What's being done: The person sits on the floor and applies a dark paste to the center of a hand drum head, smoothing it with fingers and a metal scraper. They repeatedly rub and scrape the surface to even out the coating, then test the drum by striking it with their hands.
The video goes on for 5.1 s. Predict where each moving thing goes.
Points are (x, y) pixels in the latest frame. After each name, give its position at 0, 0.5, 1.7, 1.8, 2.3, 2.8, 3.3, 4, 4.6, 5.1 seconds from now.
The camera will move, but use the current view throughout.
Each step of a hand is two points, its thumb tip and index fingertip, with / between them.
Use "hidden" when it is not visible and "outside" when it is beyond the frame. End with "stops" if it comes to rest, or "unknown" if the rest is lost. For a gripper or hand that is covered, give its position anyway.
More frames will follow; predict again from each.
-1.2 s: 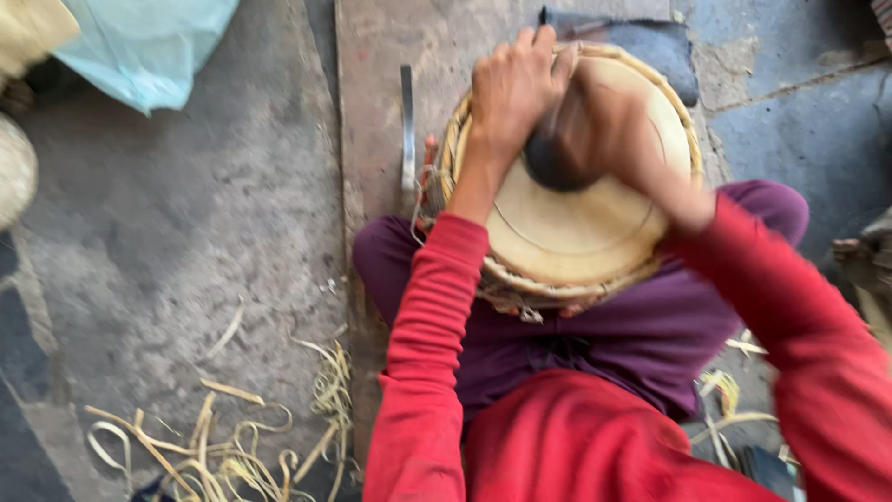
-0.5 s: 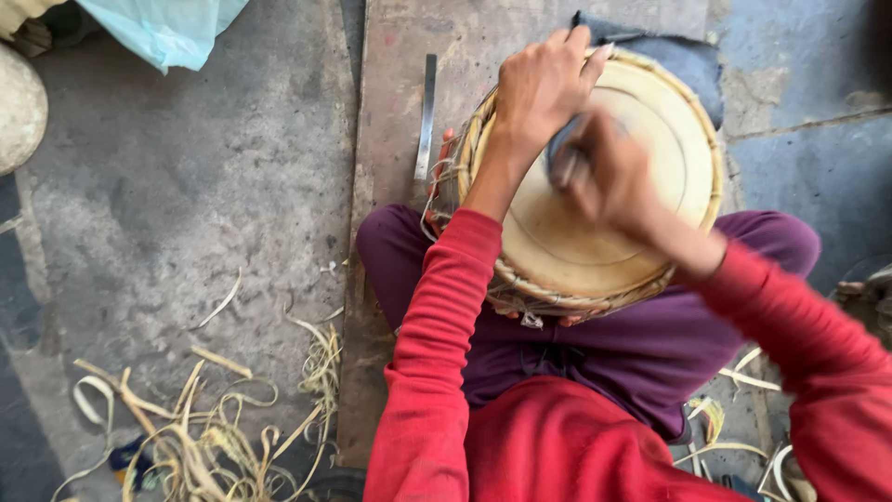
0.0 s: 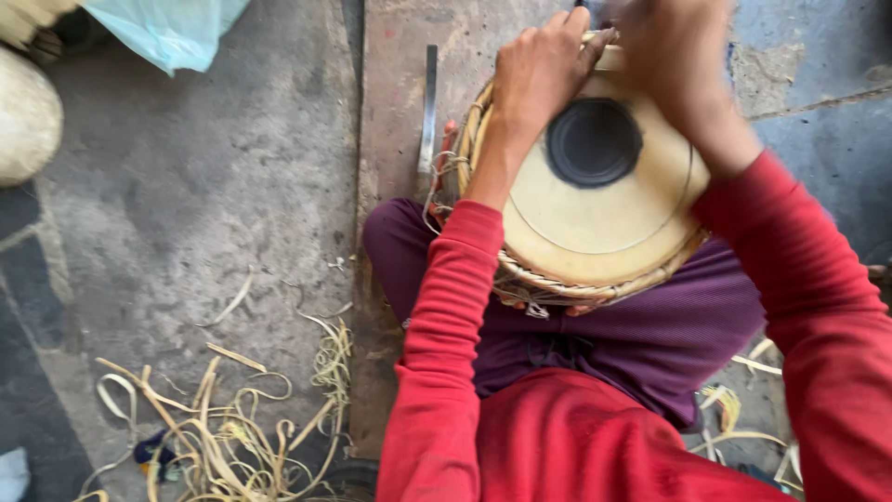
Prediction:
dark polishing stone: hidden hidden hidden (549, 183) (552, 126) hidden hidden hidden (504, 174) (542, 120)
left hand: (608, 33)/(577, 28) (605, 35)/(572, 33) (583, 30)/(578, 26) (577, 31)/(573, 26) (550, 13)/(564, 23) (544, 10)/(557, 20) (537, 10)/(547, 24) (551, 10)/(549, 14) (553, 10)/(544, 13) (560, 11)/(552, 15)
right hand: (647, 12)/(654, 3) (620, 40)/(625, 22) (606, 67)/(613, 66) (570, 113)/(572, 114) (568, 83)/(570, 79) (581, 26)/(583, 16) (557, 93)/(572, 46) (575, 66)/(586, 25) (543, 120)/(539, 109) (557, 81)/(556, 54)

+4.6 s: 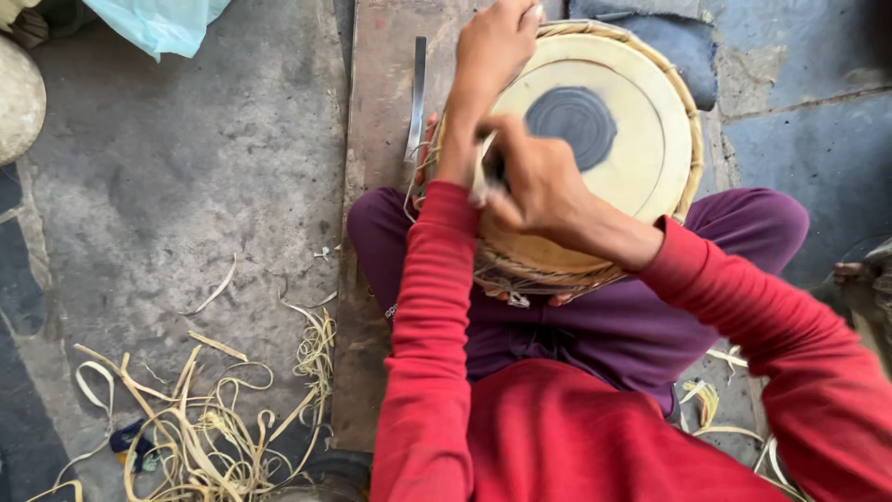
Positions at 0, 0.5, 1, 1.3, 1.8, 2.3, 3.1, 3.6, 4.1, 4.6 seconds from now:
hand drum with black center: (569, 159) (567, 160) (564, 160) (562, 158) (564, 156) (564, 149) (545, 153) (521, 139) (514, 131) (515, 134)
dark polishing stone: (489, 167) (527, 114) (529, 120) (529, 123) (573, 94) (629, 57) hidden hidden hidden hidden
left hand: (540, 5)/(533, 8) (547, 7)/(540, 11) (544, 7)/(541, 4) (542, 19)/(536, 15) (566, 71)/(544, 23) (640, 286)/(633, 253) (538, 71)/(540, 57) (452, 4)/(454, 7) outside outside
right hand: (528, 115)/(525, 104) (542, 76)/(541, 48) (567, 33)/outside (543, 87)/(533, 43) (605, 3)/outside outside (681, 179)/(685, 135) (629, 147)/(645, 106) (628, 138)/(643, 99) (619, 135)/(640, 93)

